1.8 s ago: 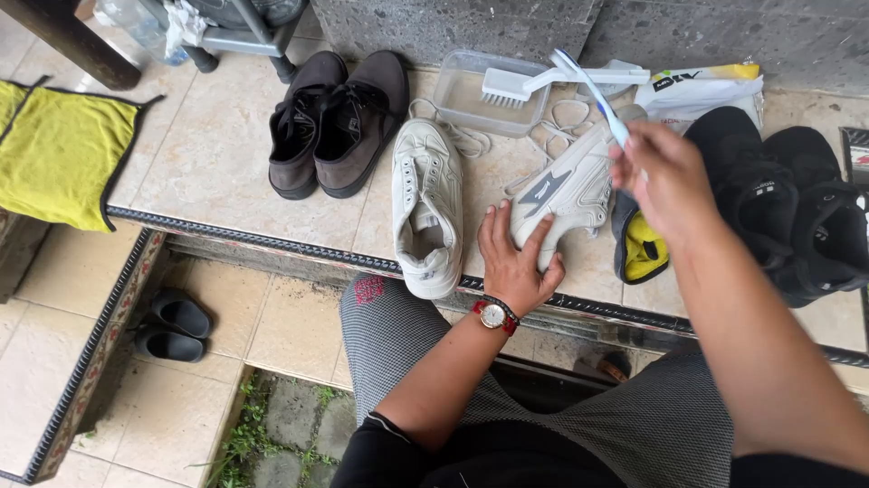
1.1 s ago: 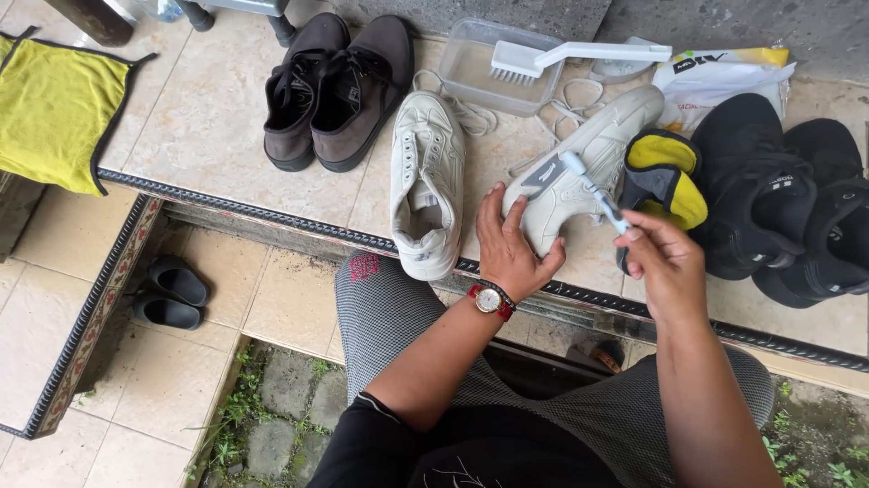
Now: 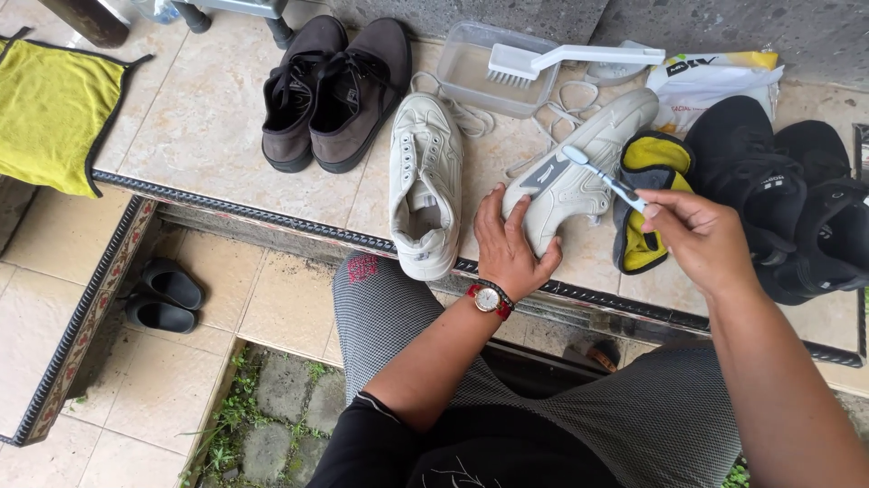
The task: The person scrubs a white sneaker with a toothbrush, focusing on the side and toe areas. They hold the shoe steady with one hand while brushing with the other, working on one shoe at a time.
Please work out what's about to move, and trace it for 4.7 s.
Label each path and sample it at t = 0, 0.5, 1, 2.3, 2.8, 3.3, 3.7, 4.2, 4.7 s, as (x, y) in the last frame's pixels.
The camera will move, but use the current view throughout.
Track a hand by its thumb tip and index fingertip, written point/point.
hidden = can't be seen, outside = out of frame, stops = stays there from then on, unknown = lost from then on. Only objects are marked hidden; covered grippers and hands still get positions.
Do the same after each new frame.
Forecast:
light blue toothbrush: (612, 183) (608, 181) (609, 184) (621, 181) (620, 186) (636, 157) (612, 174) (623, 165) (664, 129)
right hand: (648, 211)/(639, 191) (646, 209)/(638, 188) (648, 211)/(637, 188) (662, 209)/(651, 183) (664, 211)/(653, 192) (667, 186)/(662, 166) (651, 201)/(639, 179) (663, 197)/(651, 170) (697, 161)/(690, 138)

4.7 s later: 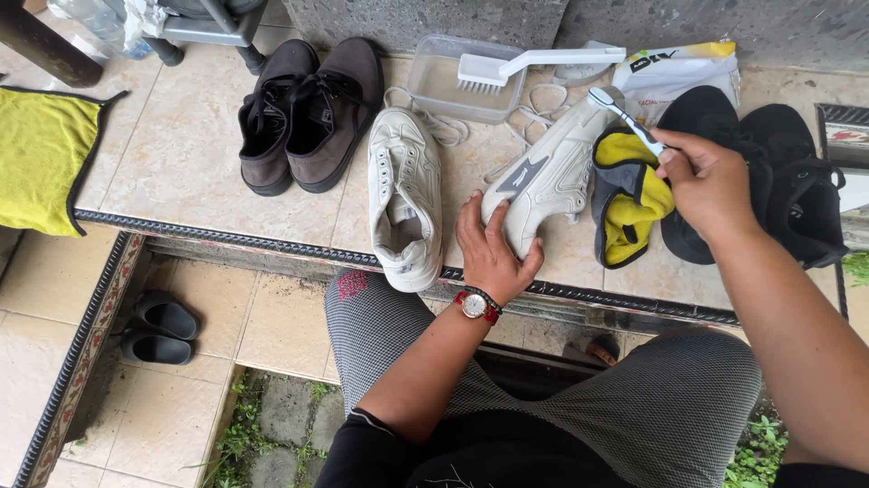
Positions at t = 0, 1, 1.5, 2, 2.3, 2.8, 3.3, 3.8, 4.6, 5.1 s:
light blue toothbrush: (631, 125) (607, 149) (621, 143) (607, 150) (614, 136) (606, 134) (574, 168) (552, 190) (542, 201) (530, 216)
right hand: (666, 153)/(657, 132) (631, 187)/(624, 160) (649, 181)/(640, 156) (625, 194)/(619, 164) (631, 179)/(623, 147) (625, 174)/(614, 142) (600, 206)/(585, 176) (588, 215)/(569, 192) (576, 231)/(554, 202) (568, 244)/(543, 217)

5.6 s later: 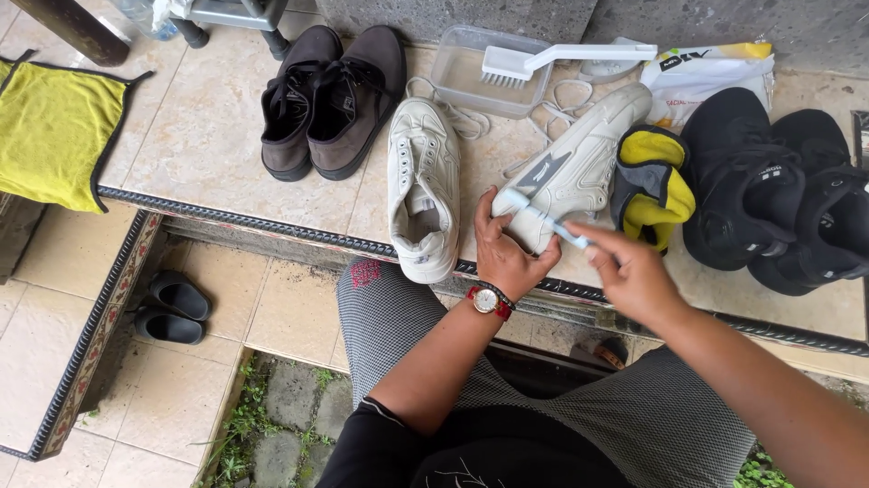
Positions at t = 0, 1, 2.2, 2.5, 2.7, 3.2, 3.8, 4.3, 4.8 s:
light blue toothbrush: (551, 222) (554, 198) (563, 186) (561, 184) (573, 185) (554, 190) (559, 189) (541, 190) (547, 198)
left hand: (556, 233)/(511, 221) (550, 232)/(497, 213) (550, 229)/(487, 190) (550, 229)/(487, 190) (552, 230)/(487, 189) (551, 234)/(491, 189) (550, 235)/(477, 188) (551, 235)/(476, 189) (553, 234)/(490, 188)
right hand: (591, 251)/(568, 220) (598, 209)/(572, 192) (605, 189)/(582, 177) (602, 186)/(581, 175) (618, 186)/(596, 177) (603, 188)/(574, 177) (610, 188)/(581, 178) (590, 194)/(562, 183) (596, 199)/(569, 188)

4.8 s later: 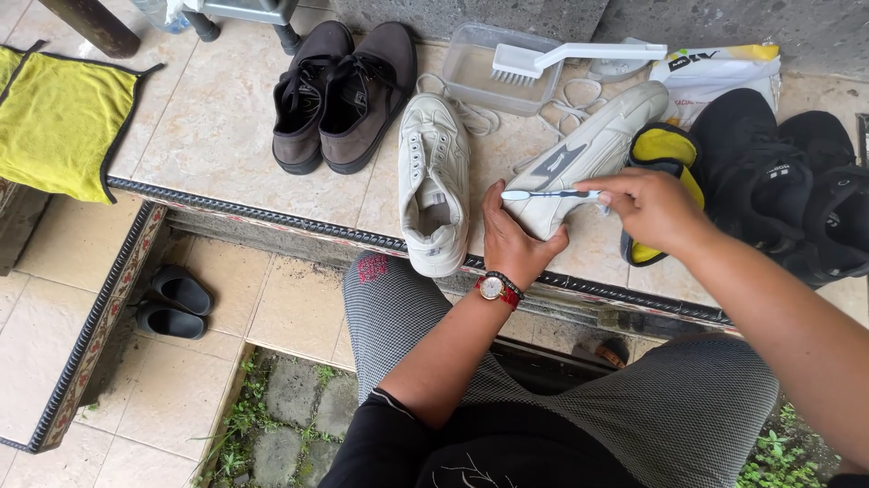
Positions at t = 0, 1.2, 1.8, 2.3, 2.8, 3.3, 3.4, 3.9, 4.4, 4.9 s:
light blue toothbrush: (557, 194) (566, 191) (575, 179) (569, 184) (570, 184) (590, 188) (597, 181) (590, 188) (626, 162) (616, 156)
right hand: (605, 195)/(578, 184) (613, 200)/(588, 185) (621, 190)/(600, 175) (613, 194)/(592, 180) (613, 196)/(592, 180) (641, 200)/(613, 182) (650, 191)/(622, 176) (644, 198)/(615, 182) (681, 183)/(655, 162) (667, 166)/(639, 152)

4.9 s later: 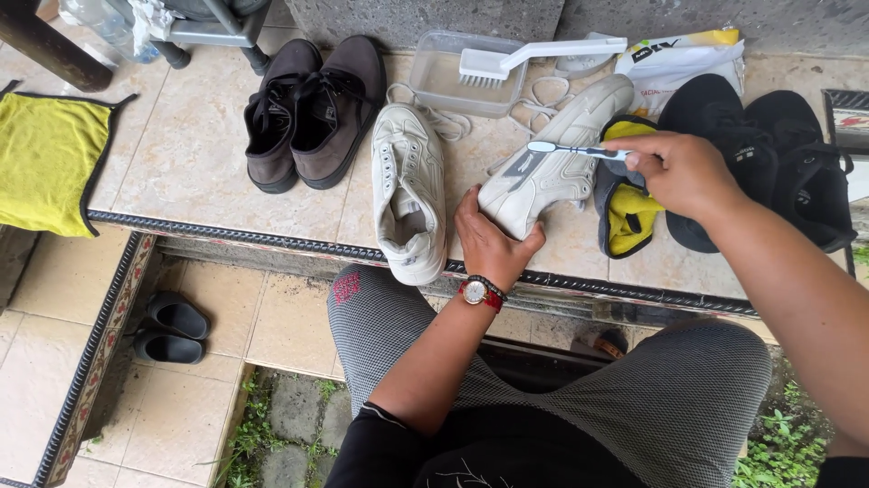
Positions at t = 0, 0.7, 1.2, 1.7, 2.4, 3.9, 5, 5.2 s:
light blue toothbrush: (585, 152) (594, 138) (585, 145) (593, 131) (600, 120) (627, 119) stops
right hand: (635, 159)/(607, 147) (652, 144)/(618, 134) (633, 148)/(609, 136) (642, 113)/(612, 115) (653, 100)/(622, 104) (664, 151)/(648, 125) (626, 163)/(635, 130) (623, 159)/(633, 124)

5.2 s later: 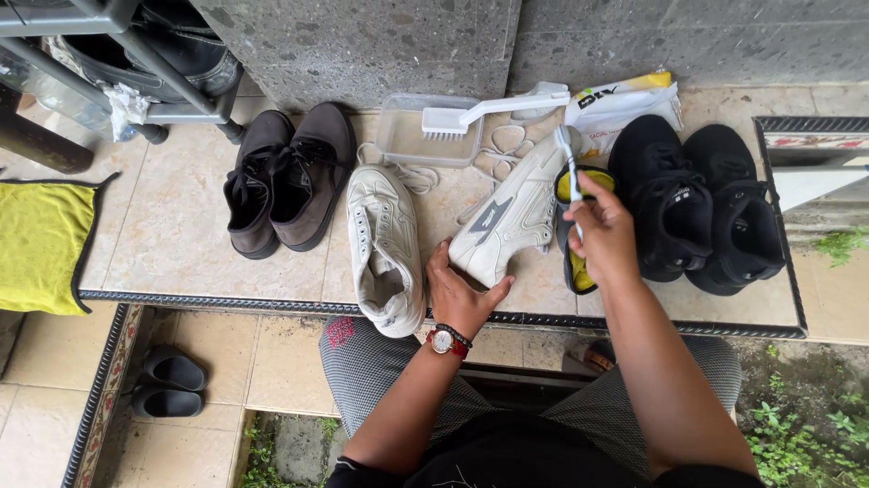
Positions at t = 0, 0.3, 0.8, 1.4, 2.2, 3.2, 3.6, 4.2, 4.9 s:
light blue toothbrush: (572, 174) (575, 166) (576, 157) (560, 167) (495, 243) (524, 229) (523, 232) (520, 240) (529, 231)
right hand: (577, 206)/(581, 174) (576, 195)/(583, 167) (586, 184)/(589, 154) (577, 202)/(575, 170) (524, 280)/(514, 246) (547, 264)/(541, 231) (542, 268)/(539, 235) (538, 279)/(537, 245) (550, 269)/(547, 235)

